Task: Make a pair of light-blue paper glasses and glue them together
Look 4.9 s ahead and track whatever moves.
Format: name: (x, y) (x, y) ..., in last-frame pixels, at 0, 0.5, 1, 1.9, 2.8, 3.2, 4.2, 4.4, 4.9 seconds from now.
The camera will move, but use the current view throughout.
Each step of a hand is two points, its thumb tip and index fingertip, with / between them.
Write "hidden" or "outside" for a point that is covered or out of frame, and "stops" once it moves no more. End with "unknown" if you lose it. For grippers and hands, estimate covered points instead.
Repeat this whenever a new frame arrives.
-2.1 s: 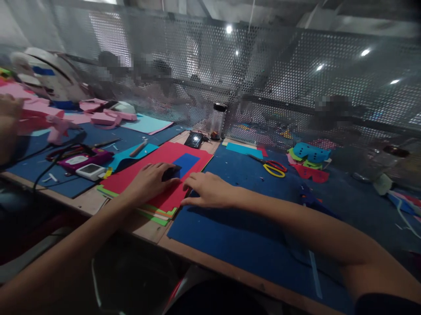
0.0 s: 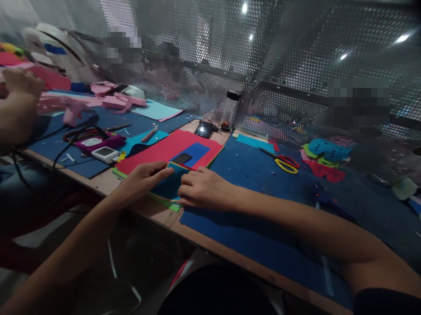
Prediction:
left hand: (175, 172)/(170, 179) (179, 185)/(179, 177) (176, 173)/(179, 170) (177, 181)/(178, 174) (175, 178)/(179, 168) (173, 174)/(179, 171) (173, 178)/(176, 168) stops
right hand: (176, 200)/(183, 194) (177, 176)/(182, 173) (173, 209)/(176, 190) (171, 179)/(178, 174) (168, 183)/(178, 181) (169, 177)/(176, 171) (169, 212)/(175, 188) (170, 211)/(175, 189) (175, 204)/(175, 188)

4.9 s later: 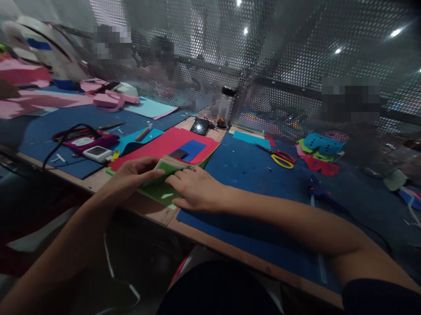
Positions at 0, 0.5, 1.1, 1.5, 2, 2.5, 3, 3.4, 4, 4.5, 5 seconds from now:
pink paper sheet: hidden hidden hidden hidden hidden hidden hidden hidden (168, 186) (165, 177) (165, 168)
right hand: (171, 202)/(170, 186) (173, 197)/(169, 187) (173, 176)/(178, 170) (176, 168)/(179, 169) (178, 174)/(179, 169) (177, 184)/(177, 180) (174, 185)/(176, 184) (170, 182)/(175, 181) (171, 182)/(173, 184) (168, 181)/(175, 181) (166, 174)/(174, 177)

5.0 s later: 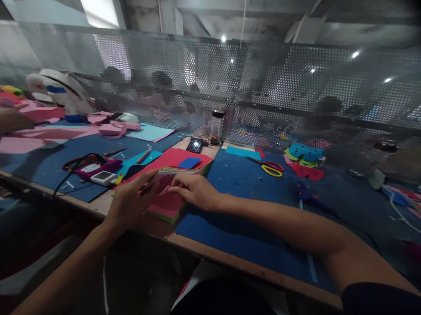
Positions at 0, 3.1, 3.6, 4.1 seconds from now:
pink paper sheet: (164, 186) hidden (226, 199) hidden
blue hot glue gun: (307, 194) (312, 196) (319, 198) (321, 198)
right hand: (166, 190)/(172, 193) (329, 205)/(328, 202) (313, 203)/(305, 197) (286, 212)/(283, 209)

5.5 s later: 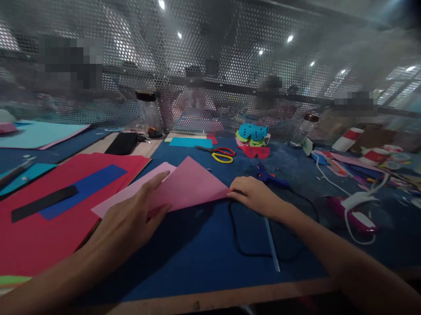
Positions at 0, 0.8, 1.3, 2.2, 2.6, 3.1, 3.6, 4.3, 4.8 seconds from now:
pink paper sheet: (168, 190) (153, 193) (153, 191) (155, 191) (154, 190) (155, 189) (154, 190) (159, 186) (155, 188)
left hand: (167, 201)/(165, 174) (193, 228)/(204, 198) (193, 223)/(203, 192) (192, 225)/(201, 197) (192, 224)/(202, 195) (193, 224)/(201, 195) (192, 224)/(202, 195) (190, 225)/(201, 195) (193, 222)/(203, 195)
right hand: (227, 195)/(229, 196) (227, 191)/(230, 194) (230, 195)/(227, 192) (230, 195)/(226, 193) (231, 195)/(226, 193) (232, 194)/(227, 191) (233, 193)/(230, 191) (238, 184)/(233, 185) (235, 189)/(234, 193)

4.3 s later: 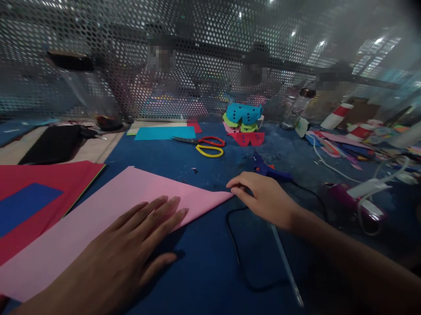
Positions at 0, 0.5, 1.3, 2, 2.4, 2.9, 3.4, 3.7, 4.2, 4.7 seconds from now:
right hand: (235, 187)/(228, 188) (231, 193)/(230, 197) (234, 194)/(232, 199) (233, 189)/(232, 194) (232, 193)/(233, 197) stops

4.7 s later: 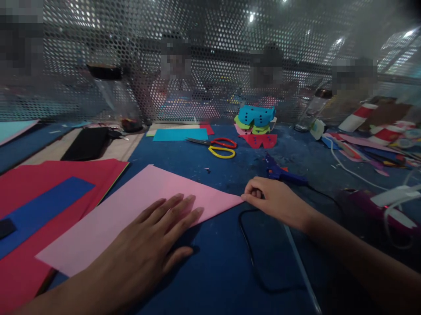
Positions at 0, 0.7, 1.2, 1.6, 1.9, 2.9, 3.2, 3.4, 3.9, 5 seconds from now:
left hand: (194, 249)/(205, 213) (194, 254)/(205, 213) (194, 257)/(203, 213) (194, 263)/(210, 217) (193, 263)/(210, 219) (193, 258)/(208, 222) stops
right hand: (245, 195)/(248, 200) (244, 196)/(248, 201) (245, 197)/(248, 201) (245, 196)/(248, 201) (245, 197)/(248, 201) (247, 184)/(243, 184) (220, 208)/(217, 211) (214, 213)/(213, 213) (219, 213)/(216, 210) (243, 202)/(233, 201)

